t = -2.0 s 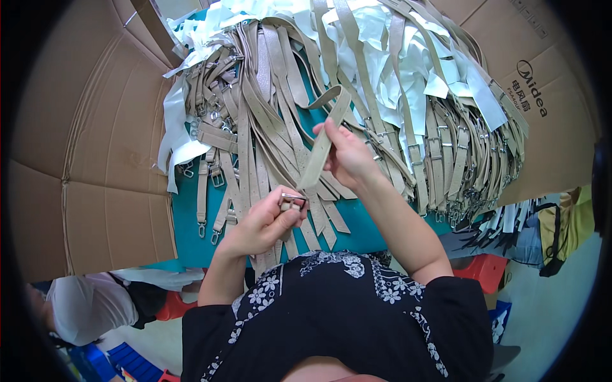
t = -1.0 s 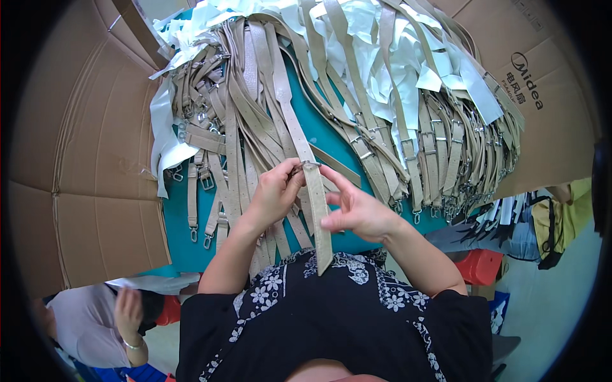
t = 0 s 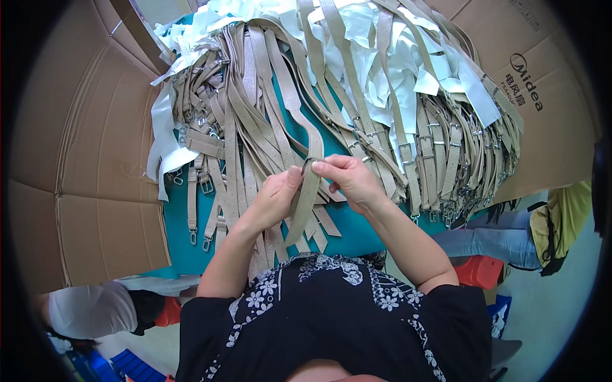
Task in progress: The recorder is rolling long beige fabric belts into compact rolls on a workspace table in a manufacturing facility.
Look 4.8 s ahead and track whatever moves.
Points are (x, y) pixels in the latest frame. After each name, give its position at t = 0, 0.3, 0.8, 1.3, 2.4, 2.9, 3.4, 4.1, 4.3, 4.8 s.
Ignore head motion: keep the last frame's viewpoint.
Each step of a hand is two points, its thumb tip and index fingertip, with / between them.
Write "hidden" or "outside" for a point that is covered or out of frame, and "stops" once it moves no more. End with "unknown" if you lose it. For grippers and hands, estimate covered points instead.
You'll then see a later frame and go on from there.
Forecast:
long beige belt strap: (297, 115) (299, 116) (300, 118) (299, 116) (300, 110) (315, 91) (309, 94) (295, 107) (287, 105) (315, 97)
short beige buckle strap: (306, 170) (302, 163) (290, 202) (299, 199) hidden (362, 175) (362, 175) (362, 175) (368, 188) (365, 176)
left hand: (300, 168)/(317, 180) (299, 224)/(294, 217) (285, 175)/(281, 171) (303, 197)/(286, 191) (273, 74)/(255, 65) (260, 62)/(253, 67) (253, 58)/(244, 47) (298, 125)/(305, 127) (291, 119)/(297, 119) (299, 82)/(304, 84)
right hand: (316, 165)/(313, 173) (308, 145)/(306, 154) (291, 156)/(289, 167) (303, 149)/(300, 159) (279, 94)/(275, 80) (329, 45)/(323, 39) (312, 64)/(297, 62) (316, 94)/(328, 95) (313, 143)/(327, 153) (355, 129)/(347, 137)

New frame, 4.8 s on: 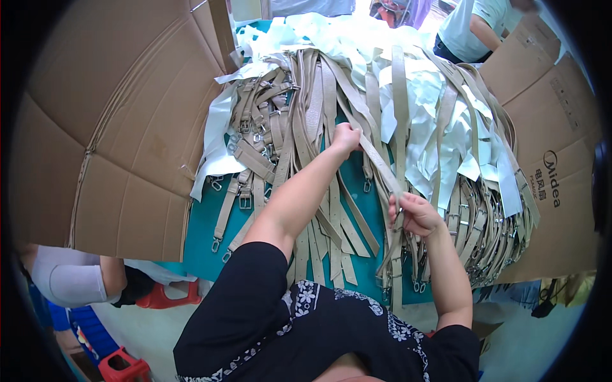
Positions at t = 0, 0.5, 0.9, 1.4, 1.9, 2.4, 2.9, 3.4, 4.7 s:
long beige belt strap: (368, 151) (348, 155) (356, 150) (351, 154) (351, 154) (351, 154) (351, 154) (351, 154) hidden
short beige buckle strap: (395, 239) (353, 251) (387, 246) hidden hidden hidden hidden hidden hidden
long beige belt strap: hidden hidden hidden (333, 168) (340, 172) (386, 160) (403, 144) (386, 171) (424, 167)
short beige buckle strap: hidden hidden (276, 83) (237, 105) (273, 190) (272, 195) (290, 205) (269, 212) (357, 127)
left hand: (358, 131)/(361, 133) (286, 87)/(276, 87) (283, 77)/(276, 79) (250, 38)/(255, 41) (279, 157)/(288, 160) (274, 162)/(284, 163) (285, 159)/(302, 153) (267, 215)/(272, 192) (369, 114)/(368, 119)
right hand: (401, 196)/(392, 201) (362, 213)/(354, 214) (391, 192)/(383, 194) (344, 199)/(355, 197) (354, 232)/(355, 221) (419, 225)/(417, 220) (448, 196)/(452, 190) (429, 217)/(425, 217) (485, 222)/(483, 219)

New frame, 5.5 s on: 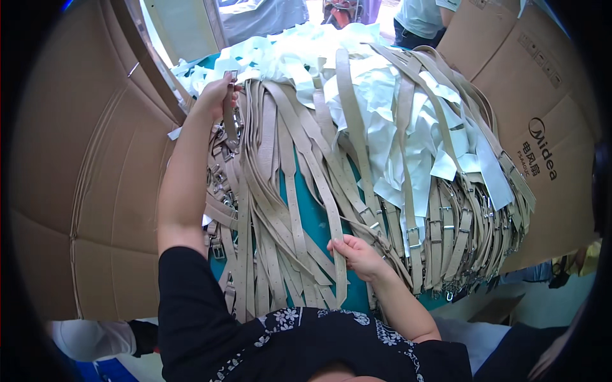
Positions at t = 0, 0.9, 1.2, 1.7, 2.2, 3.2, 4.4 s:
long beige belt strap: (314, 167) (300, 208) (284, 187) (289, 198) (302, 197) (305, 200) (305, 205)
short beige buckle strap: (229, 113) (284, 276) (293, 256) (310, 253) (322, 254) (296, 288) (303, 289)
left hand: (232, 75)/(235, 83) (284, 280)/(290, 272) (293, 261)/(294, 254) (314, 258)/(311, 256) (320, 265)/(320, 257) (289, 258)/(282, 252) (298, 273)/(289, 269)
right hand: (334, 243)/(328, 251) (290, 270)/(288, 269) (304, 302)/(313, 257) (333, 255)/(316, 247) (329, 254)/(321, 247) (293, 248)/(298, 255) (299, 246)/(302, 257)

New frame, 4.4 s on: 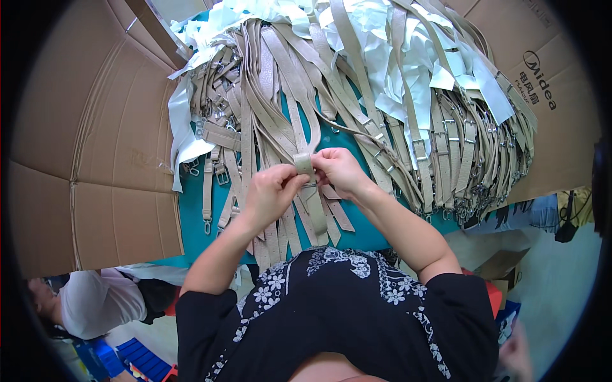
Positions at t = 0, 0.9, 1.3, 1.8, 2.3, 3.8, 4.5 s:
long beige belt strap: (310, 113) (311, 111) (301, 89) (343, 76) hidden hidden hidden
short beige buckle strap: (312, 202) (387, 177) hidden hidden hidden hidden hidden
left hand: (305, 181)/(297, 179) (363, 223)/(346, 217) (304, 119)/(297, 119) (292, 113)/(283, 106) (301, 105)/(290, 97) (308, 173)/(298, 144) (308, 161)/(304, 146)
right hand: (306, 157)/(309, 169) (372, 139)/(382, 146) (310, 99)/(310, 80) (320, 52)/(323, 40) (302, 66)/(304, 57) (326, 122)/(319, 130) (307, 157)/(303, 152)

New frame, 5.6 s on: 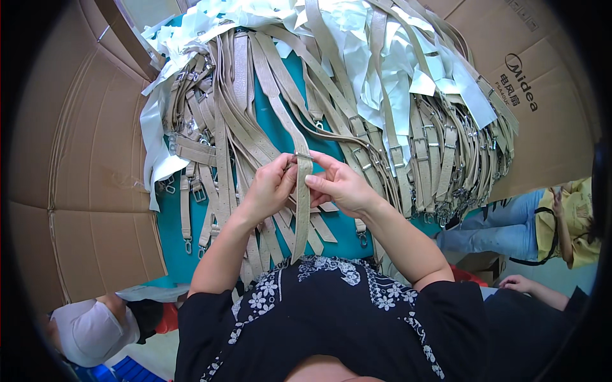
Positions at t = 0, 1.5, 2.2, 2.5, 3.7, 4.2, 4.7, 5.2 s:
long beige belt strap: (276, 103) (270, 115) (271, 121) (272, 122) (282, 115) (299, 111) (285, 109) (372, 45)
short beige buckle strap: (295, 160) (283, 201) (286, 202) (283, 206) (369, 176) (358, 180) (367, 161) (415, 122)
left hand: (298, 168)/(300, 164) (289, 175)/(303, 169) (273, 169)/(269, 163) (272, 171)/(257, 176) (303, 161)/(321, 178) (259, 61)/(258, 62) (272, 67)/(267, 71) outside
right hand: (306, 179)/(300, 156) (297, 177)/(289, 167) (278, 158)/(275, 166) (277, 162)/(274, 170) (348, 148)/(349, 156) (353, 192)/(357, 154) (373, 170)/(378, 156) (413, 128)/(420, 98)

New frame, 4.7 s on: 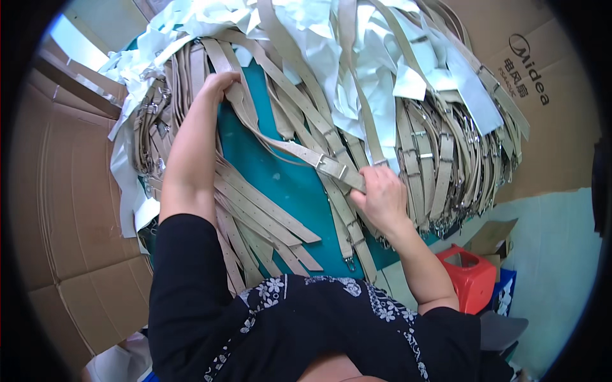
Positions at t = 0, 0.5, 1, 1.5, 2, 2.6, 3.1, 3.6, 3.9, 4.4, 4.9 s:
long beige belt strap: (253, 129) (340, 42) stops
short beige buckle strap: (352, 179) (403, 135) (388, 131) hidden hidden hidden hidden hidden hidden hidden hidden
beige belt with buckle and clasps: hidden (291, 109) (279, 115) (256, 113) (294, 109) (234, 74) (186, 60) (320, 21) (346, 6) (331, 37) (331, 37)
left hand: (238, 76)/(234, 81) outside (285, 114)/(269, 120) (264, 141)/(271, 146) (330, 170)/(326, 157) (159, 121)/(168, 116) unknown
right hand: (358, 191)/(363, 174) (401, 145)/(408, 107) (299, 119)/(297, 86) (320, 56)/(319, 54) (288, 81)/(279, 66) (329, 57)/(310, 56) (264, 96)/(259, 86) (329, 50)/(309, 72) (372, 101)/(375, 66) (325, 159)/(327, 136) (272, 48)/(277, 46)

